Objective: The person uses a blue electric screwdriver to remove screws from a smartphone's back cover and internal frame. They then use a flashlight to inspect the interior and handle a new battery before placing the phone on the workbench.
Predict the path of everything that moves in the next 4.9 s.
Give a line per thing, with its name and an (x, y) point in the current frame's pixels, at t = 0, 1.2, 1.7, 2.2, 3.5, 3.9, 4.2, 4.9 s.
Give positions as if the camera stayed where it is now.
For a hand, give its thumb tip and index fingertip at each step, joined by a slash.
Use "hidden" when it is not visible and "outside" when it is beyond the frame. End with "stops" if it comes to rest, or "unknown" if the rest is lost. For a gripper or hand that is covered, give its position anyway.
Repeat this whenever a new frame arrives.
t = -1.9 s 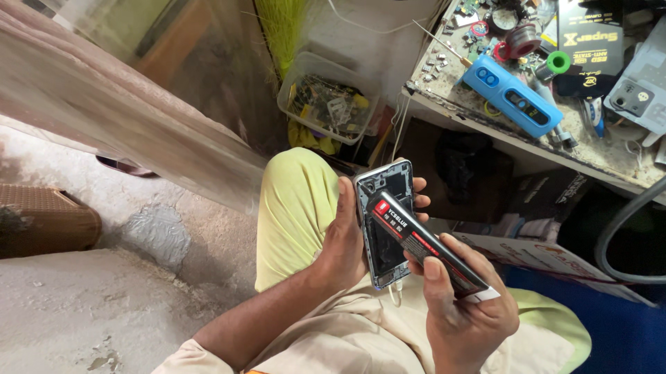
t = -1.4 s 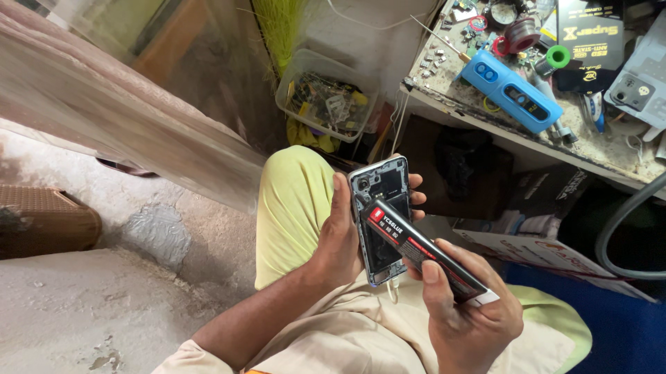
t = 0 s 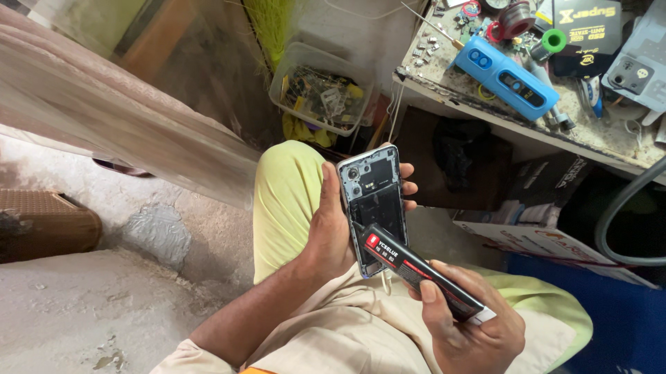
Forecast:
smartphone with back cover removed: (375, 211) (368, 205) (366, 204) (364, 202) (277, 201) (281, 212) (281, 221) (283, 247)
black and red glue tube: (425, 273) (427, 310) (429, 317) (435, 319) (491, 287) (482, 284) (469, 284) (478, 274)
white charging cable: (387, 285) hidden hidden (385, 268) (377, 233) (376, 234) (377, 236) (389, 224)
left hand: (322, 162)/(395, 159) (314, 160)/(382, 144) (310, 159)/(382, 147) (307, 157)/(380, 146) (285, 188)/(231, 145) (284, 193)/(218, 148) (283, 203)/(222, 151) (270, 232)/(259, 196)
right hand: (428, 281)/(438, 267) (428, 319)/(439, 304) (431, 325)/(440, 312) (437, 327)/(448, 313) (521, 297)/(499, 282) (510, 295)/(490, 275) (500, 291)/(479, 274) (512, 285)/(489, 266)

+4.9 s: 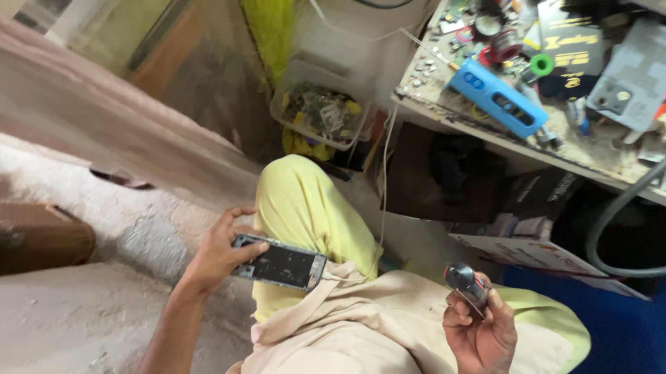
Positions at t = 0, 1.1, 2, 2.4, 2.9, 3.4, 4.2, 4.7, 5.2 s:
smartphone with back cover removed: (278, 263) (329, 130) (354, 135) (358, 150) (361, 163) (360, 163) (346, 124) (408, 81) (406, 83)
black and red glue tube: (467, 287) (615, 136) (475, 200) (480, 184) (463, 172) (469, 165) (533, 117) outside outside
blue electric screwdriver: (498, 99) (498, 99) (498, 99) (498, 99) (498, 99) (498, 99) (503, 113) outside outside
white charging cable: (381, 239) (449, 189) (468, 173) (426, 173) (433, 187) (443, 190) (454, 185) (463, 194) (457, 202)
left hand: (265, 247)/(254, 213) (298, 99)/(291, 66) (331, 107)/(310, 68) (335, 122)/(314, 84) (342, 136)/(319, 94) (341, 137)/(316, 93) (319, 97)/(306, 71) (391, 52)/(374, 30) (394, 54)/(364, 25)
right hand: (499, 297)/(477, 279) (556, 149)/(598, 132) (469, 216)/(481, 174) (472, 201)/(487, 157) (460, 192)/(469, 146) (478, 190)/(482, 145) (508, 141)/(548, 108) outside outside

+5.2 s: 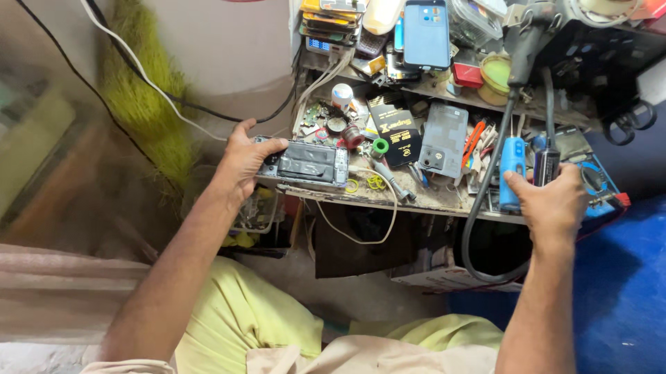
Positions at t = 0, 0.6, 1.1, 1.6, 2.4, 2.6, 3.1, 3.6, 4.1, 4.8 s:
black and red glue tube: (546, 168) (557, 174) (486, 195) (321, 157) (296, 141) (296, 141) (319, 177) (277, 255) (263, 280) (311, 283)
left hand: (283, 143)/(255, 121) (286, 148)/(260, 125) (242, 144)/(250, 147) (240, 158)/(270, 158) (273, 179)/(276, 151) (275, 183)/(276, 152) (266, 187)/(262, 157) (294, 254)/(306, 241) (285, 281)/(284, 265) (320, 290)/(315, 261)
right hand: (508, 175)/(551, 168) (514, 173)/(546, 171) (464, 213)/(481, 186) (326, 176)/(322, 141) (305, 159)/(292, 130) (307, 158)/(291, 131) (317, 200)/(322, 169) (295, 289)/(305, 267) (415, 207)/(419, 193) (357, 257)/(352, 248)

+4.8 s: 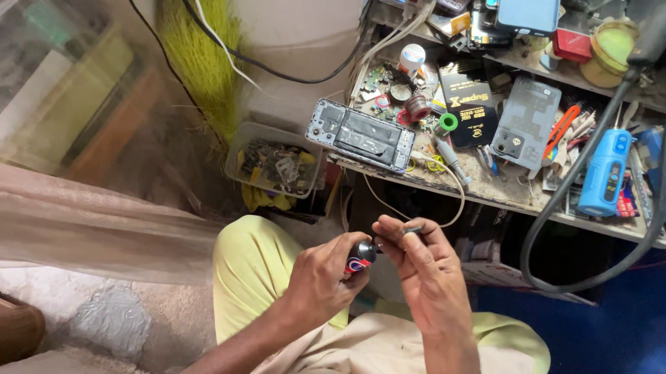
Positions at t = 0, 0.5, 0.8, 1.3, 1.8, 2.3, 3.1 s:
small black glue cap: (412, 230) (402, 238) (401, 238) (382, 248) (404, 254) (386, 257) (384, 258)
left hand: (366, 268)/(364, 237) (365, 273)/(363, 238) (366, 274)/(363, 238) (346, 257)/(350, 223) (354, 266)/(355, 226) stops
right hand: (412, 239)/(406, 228) (405, 246)/(395, 235) (403, 244)/(394, 236) (389, 251)/(386, 247) (405, 261)/(400, 245) (403, 254)/(395, 250) (402, 252)/(394, 251)

